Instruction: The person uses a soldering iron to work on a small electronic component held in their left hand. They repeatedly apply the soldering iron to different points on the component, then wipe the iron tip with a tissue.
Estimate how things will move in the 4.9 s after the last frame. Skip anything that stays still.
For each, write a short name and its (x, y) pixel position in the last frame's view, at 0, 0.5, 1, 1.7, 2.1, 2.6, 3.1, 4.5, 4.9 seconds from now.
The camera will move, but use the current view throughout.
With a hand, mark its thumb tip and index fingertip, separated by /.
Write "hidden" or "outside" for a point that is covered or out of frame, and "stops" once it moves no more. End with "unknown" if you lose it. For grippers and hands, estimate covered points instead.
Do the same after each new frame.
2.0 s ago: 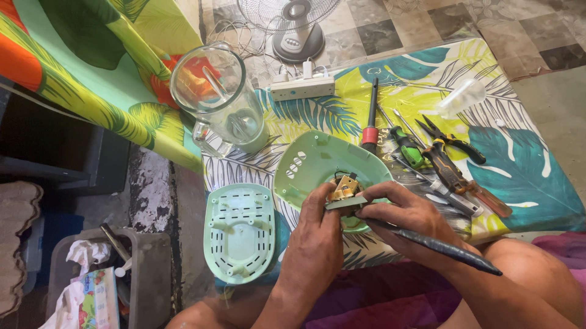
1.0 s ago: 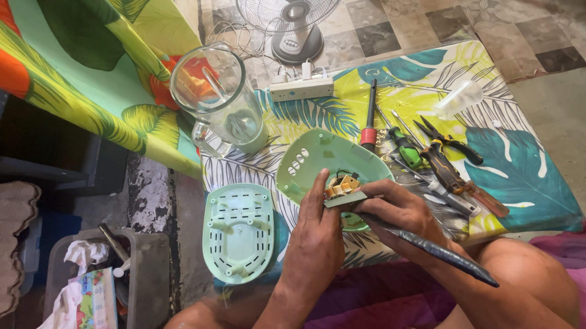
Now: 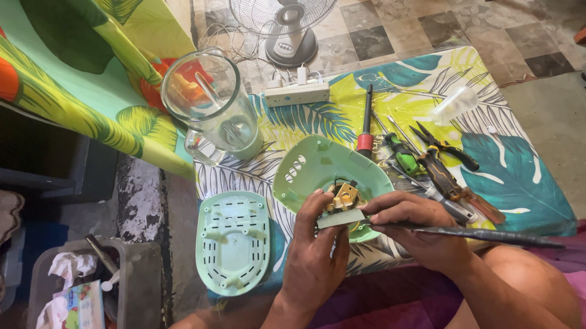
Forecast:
push-button switch assembly: (340, 218) (344, 217) (343, 214) (345, 208) (344, 204) (345, 207) (336, 216) (347, 220) (354, 222)
long black pointed hand tool: (465, 233) (448, 244) (441, 253) (440, 239) (436, 260) (446, 258) (448, 128) hidden hidden
left hand: (345, 231)/(343, 214) (346, 228)/(343, 208) (349, 226)/(346, 206) (351, 225)/(351, 208) (351, 220)/(350, 210) (355, 222)/(356, 207) (339, 235)/(334, 218) (348, 249)/(323, 219) (341, 246)/(323, 208)
right hand: (376, 230)/(375, 221) (371, 233)/(368, 218) (369, 234)/(365, 219) (372, 231)/(366, 219) (372, 233)/(366, 220) (373, 229)/(369, 219) (420, 174)/(420, 171) (365, 230)/(348, 196) (370, 233)/(350, 195)

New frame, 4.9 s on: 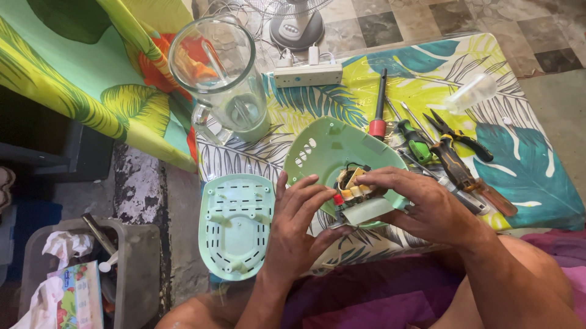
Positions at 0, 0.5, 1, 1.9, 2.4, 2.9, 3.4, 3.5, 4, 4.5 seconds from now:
push-button switch assembly: (363, 206) (364, 209) (363, 209) (362, 203) (357, 199) stops
left hand: (348, 230)/(331, 191) (352, 229)/(338, 190) (351, 230)/(335, 189) (350, 222)/(337, 187) (346, 222)/(329, 186) (342, 216)/(323, 184) (342, 215)/(323, 183) (343, 215)/(324, 184) (344, 222)/(325, 183) (341, 216)/(328, 179)
right hand: (377, 217)/(360, 179) (365, 231)/(351, 188) (367, 231)/(349, 192) (367, 225)/(347, 187) (383, 210)/(352, 170) (364, 214)/(355, 157) (367, 216)/(348, 163) (370, 207)/(347, 161) (375, 204)/(350, 166) (372, 214)/(350, 173)

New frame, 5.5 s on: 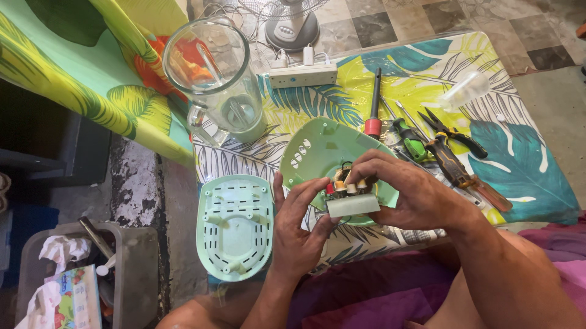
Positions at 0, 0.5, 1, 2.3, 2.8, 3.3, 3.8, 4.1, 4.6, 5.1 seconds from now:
push-button switch assembly: (351, 200) (352, 197) (349, 196) (320, 195) (325, 198) (336, 216) (329, 211) (328, 207) stops
long black pointed hand tool: hidden hidden hidden hidden (439, 153) (461, 172) (447, 193) (454, 216) (444, 217) (436, 215)
left hand: (338, 214)/(327, 179) (341, 221)/(326, 183) (337, 218)/(322, 179) (316, 207)/(305, 173) (328, 210)/(311, 174) (330, 219)/(320, 182) (329, 207)/(326, 181) (327, 202)/(328, 181) stops
right hand: (368, 217)/(352, 183) (371, 204)/(360, 160) (376, 206)/(356, 169) (410, 197)/(409, 187) (439, 179)/(429, 169) (420, 209)/(406, 198) (378, 210)/(375, 205) (371, 211)/(367, 206) (364, 213)/(356, 207) (360, 216)/(355, 209)

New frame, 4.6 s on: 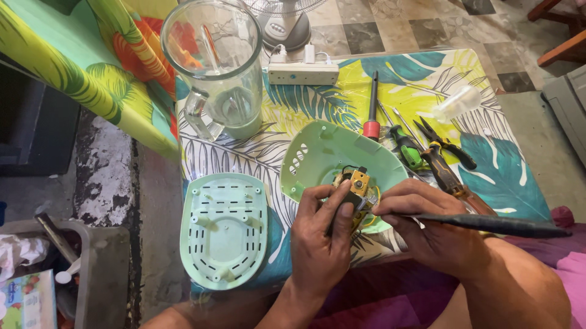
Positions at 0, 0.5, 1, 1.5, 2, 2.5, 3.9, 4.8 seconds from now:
long black pointed hand tool: (473, 222) (467, 220) (463, 231) (484, 203) (477, 209) (490, 211) (475, 189) (468, 188)
left hand: (350, 204)/(349, 182) (350, 204)/(348, 182) (349, 204)/(348, 181) (348, 205)/(347, 181) (345, 206)/(346, 182) (341, 207)/(342, 188) (348, 209)/(350, 190) (336, 196)/(342, 198)
right hand: (384, 216)/(379, 210) (381, 219)/(378, 212) (378, 226)/(378, 215) (389, 215)/(388, 210) (396, 220)/(396, 212) (404, 215)/(405, 206) (388, 223)/(380, 218) (387, 222)/(379, 216)

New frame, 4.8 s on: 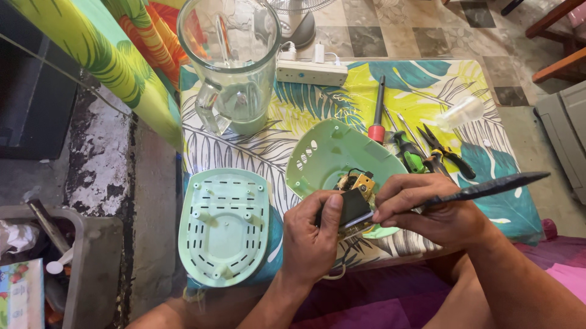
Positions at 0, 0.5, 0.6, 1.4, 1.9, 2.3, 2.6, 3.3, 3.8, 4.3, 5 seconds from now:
push-button switch assembly: (351, 211) (350, 211) (352, 211) (360, 219) (364, 220) (365, 224) (376, 225) stops
long black pointed hand tool: (465, 194) (460, 192) (462, 191) (471, 182) (488, 213) (491, 240) (483, 236) (499, 249) (491, 266) (482, 279) (475, 282)
green blender housing with motor: (346, 172) (346, 172) (346, 172) (346, 172) (346, 172) (348, 176) (351, 181) (345, 186) stops
left hand: (338, 196)/(343, 199) (336, 195)/(341, 199) (337, 195)/(342, 197) (348, 206)/(352, 204) (355, 214)/(356, 203) (373, 230)/(356, 186) (392, 249)/(373, 189) (386, 253)/(373, 205) (384, 253)/(376, 197) stops
right hand: (385, 224)/(378, 218) (383, 224)/(377, 219) (385, 227)/(378, 220) (394, 224)/(391, 217) (411, 219)/(409, 211) (428, 224)/(420, 214) (427, 219)/(419, 208) (427, 219)/(421, 209) (411, 222)/(409, 216) (404, 230)/(402, 221) (402, 228)/(402, 223)

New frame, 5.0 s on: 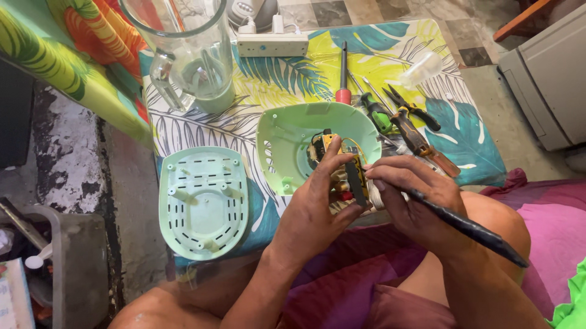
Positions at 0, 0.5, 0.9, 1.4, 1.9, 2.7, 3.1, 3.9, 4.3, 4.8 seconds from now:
push-button switch assembly: (353, 181) (354, 180) (354, 180) (353, 181) (350, 175) (349, 170) (362, 171) stops
long black pointed hand tool: (446, 216) (443, 212) (446, 210) (481, 194) (468, 195) (454, 184) (454, 174) (450, 182) (449, 187) (449, 188)
left hand: (364, 208)/(348, 153) (364, 208)/(349, 153) (365, 207)/(349, 153) (364, 211)/(350, 155) (367, 204)/(341, 142) (347, 183)/(341, 147) (360, 180)/(352, 140) (363, 174)/(351, 138) stops
right hand: (375, 178)/(373, 172) (376, 177)/(373, 168) (380, 177)/(374, 168) (392, 172)/(387, 166) (391, 180)/(384, 175) (389, 178)/(384, 170) (394, 169)/(389, 162) (393, 172)/(390, 163) stops

